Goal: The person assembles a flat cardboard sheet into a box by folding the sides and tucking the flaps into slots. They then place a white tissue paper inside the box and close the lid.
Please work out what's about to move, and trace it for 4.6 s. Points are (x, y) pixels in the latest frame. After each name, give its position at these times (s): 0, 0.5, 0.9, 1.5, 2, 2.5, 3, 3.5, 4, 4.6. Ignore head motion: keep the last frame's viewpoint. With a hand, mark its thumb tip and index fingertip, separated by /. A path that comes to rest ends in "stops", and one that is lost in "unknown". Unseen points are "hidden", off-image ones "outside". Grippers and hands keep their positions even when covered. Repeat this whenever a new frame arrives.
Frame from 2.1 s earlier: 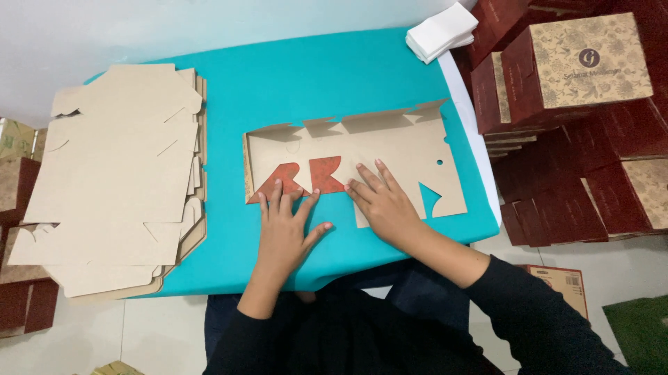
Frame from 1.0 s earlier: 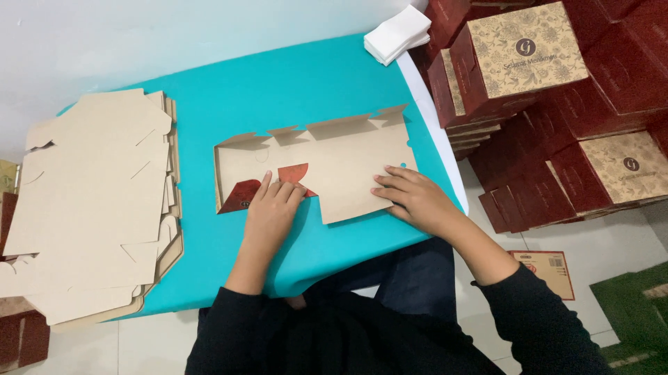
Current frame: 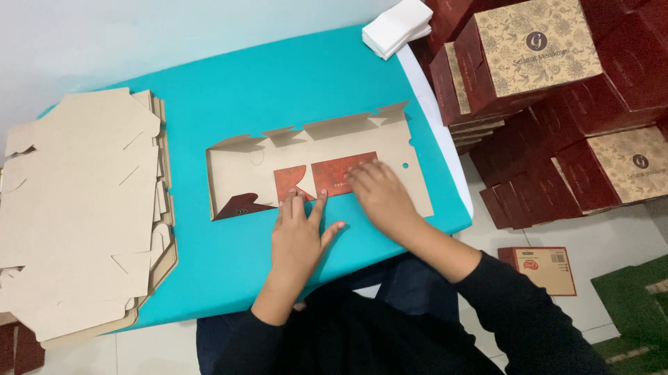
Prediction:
red and tan cardboard box: (316, 166) (315, 166) (313, 167) (311, 167) (308, 167) (308, 167) (316, 162) (303, 163) stops
left hand: (344, 221)/(323, 194) (341, 220)/(321, 191) (360, 217)/(346, 190) (386, 217)/(372, 185) (390, 218)/(382, 189) (390, 219)/(383, 191) (332, 165)/(327, 143) (343, 177)/(345, 170) stops
right hand: (352, 189)/(349, 179) (369, 201)/(359, 187) (387, 196)/(376, 185) (422, 200)/(410, 187) (402, 182)/(408, 157) (430, 192)/(418, 184) (401, 176)/(408, 163) (384, 174)/(378, 160) (377, 172)/(364, 162) (371, 174)/(358, 165)

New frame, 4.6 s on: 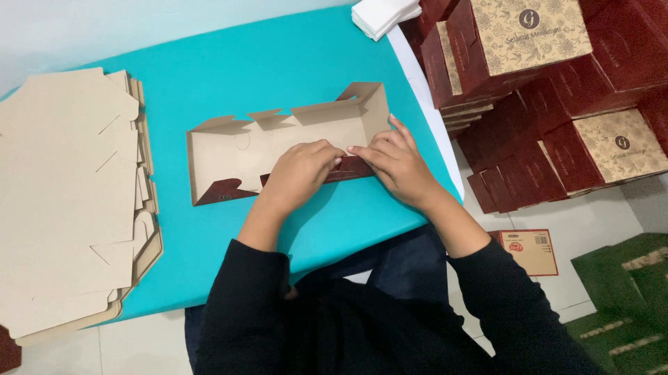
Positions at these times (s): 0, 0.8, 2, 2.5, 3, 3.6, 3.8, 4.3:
red and tan cardboard box: (292, 146) (288, 146) (292, 147) (287, 140) (292, 136) (294, 117) (296, 114) (302, 110)
left hand: (336, 159)/(341, 158) (334, 161)/(340, 159) (269, 194)/(258, 187) (304, 182)/(299, 186) (307, 173)/(309, 173) (305, 163)/(301, 164) (306, 159)/(305, 161) (315, 157)/(316, 158)
right hand: (365, 157)/(352, 147) (354, 160)/(344, 151) (361, 159)/(347, 151) (361, 160)/(346, 154) (361, 161)/(347, 156) (356, 156)/(342, 154) (355, 153)/(340, 151) (354, 154)/(337, 150)

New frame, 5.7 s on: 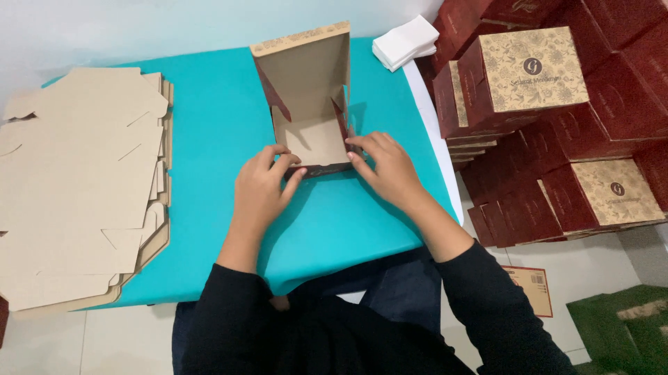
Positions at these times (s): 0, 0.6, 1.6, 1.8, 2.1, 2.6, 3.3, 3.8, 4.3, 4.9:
red and tan cardboard box: (308, 107) (323, 91) (325, 97) (324, 97) (322, 97) (320, 99) stops
left hand: (302, 170)/(296, 165) (326, 151)/(319, 121) (324, 146)/(323, 140) (325, 147)/(322, 143) (323, 148)/(321, 143) (319, 158)/(308, 146) (319, 155)/(307, 149) (315, 151)/(309, 150) (325, 150)/(320, 147) (236, 102)/(229, 94)
right hand: (350, 157)/(347, 143) (342, 140)/(338, 121) (352, 131)/(340, 126) (350, 132)/(337, 129) (345, 134)/(331, 133) (342, 140)/(328, 136) (343, 140)/(328, 135) (344, 141)/(328, 136) (343, 142)/(329, 137) (354, 138)/(346, 141)

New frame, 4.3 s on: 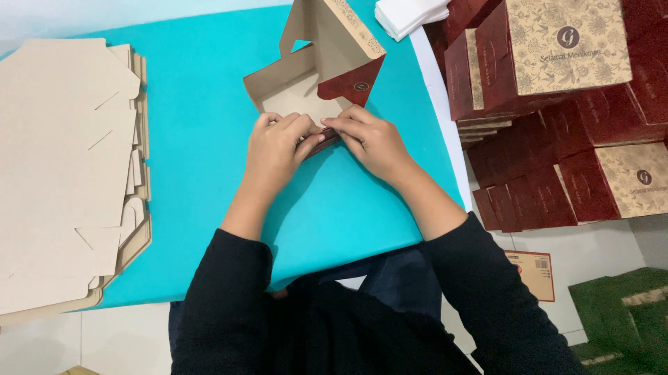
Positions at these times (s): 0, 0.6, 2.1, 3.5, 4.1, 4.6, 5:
red and tan cardboard box: (313, 79) (309, 81) (293, 88) (291, 88) (293, 90) (290, 88) (293, 79)
white tissue paper: hidden hidden outside outside outside (331, 19) (273, 113)
left hand: (319, 137)/(313, 134) (209, 85)/(201, 75) (256, 110)/(250, 77) (256, 110)/(250, 78) (255, 112)/(248, 80) (253, 104)/(244, 79) (256, 106)/(248, 84)
right hand: (340, 129)/(323, 123) (352, 123)/(344, 126) (368, 31)/(378, 7) (399, 8)/outside outside (366, 32)/(369, 17) (311, 119)/(302, 100)

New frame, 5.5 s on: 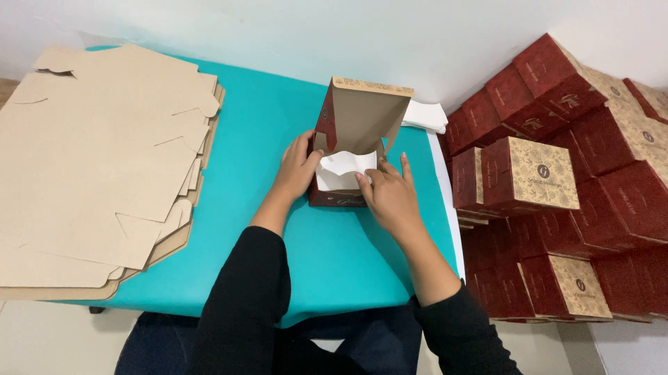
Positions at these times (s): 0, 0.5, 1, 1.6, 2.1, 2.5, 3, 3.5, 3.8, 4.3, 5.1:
red and tan cardboard box: (354, 142) (353, 143) (354, 143) (359, 148) (356, 155) (357, 156) (356, 156) (357, 161) (358, 155) stops
left hand: (321, 149)/(316, 132) (320, 148)/(316, 133) (320, 147)/(315, 133) (341, 142)/(323, 107) (324, 152)/(322, 115) (326, 153)/(320, 116) (327, 155)/(321, 117) (321, 159)/(318, 120) (321, 155)/(322, 118) (318, 153)/(327, 115) (336, 159)/(327, 135)
right hand: (355, 174)/(367, 174) (364, 173)/(366, 172) (362, 174)/(362, 167) (397, 134)/(403, 112) (395, 157)/(400, 132) (397, 158)/(401, 133) (397, 159)/(401, 134) (395, 158)/(400, 132) (393, 156)/(401, 126) (393, 162)/(396, 132) (393, 164)/(390, 154)

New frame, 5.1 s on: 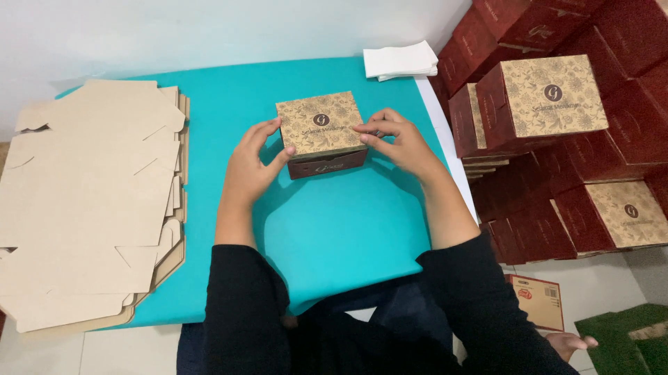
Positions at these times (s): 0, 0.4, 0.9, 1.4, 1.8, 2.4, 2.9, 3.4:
left hand: (296, 151)/(284, 126) (298, 154)/(281, 126) (297, 156)/(284, 122) (293, 161)/(285, 145) (285, 154)/(283, 146) (283, 151)/(284, 145) (283, 152)/(284, 146) (278, 138)/(272, 138)

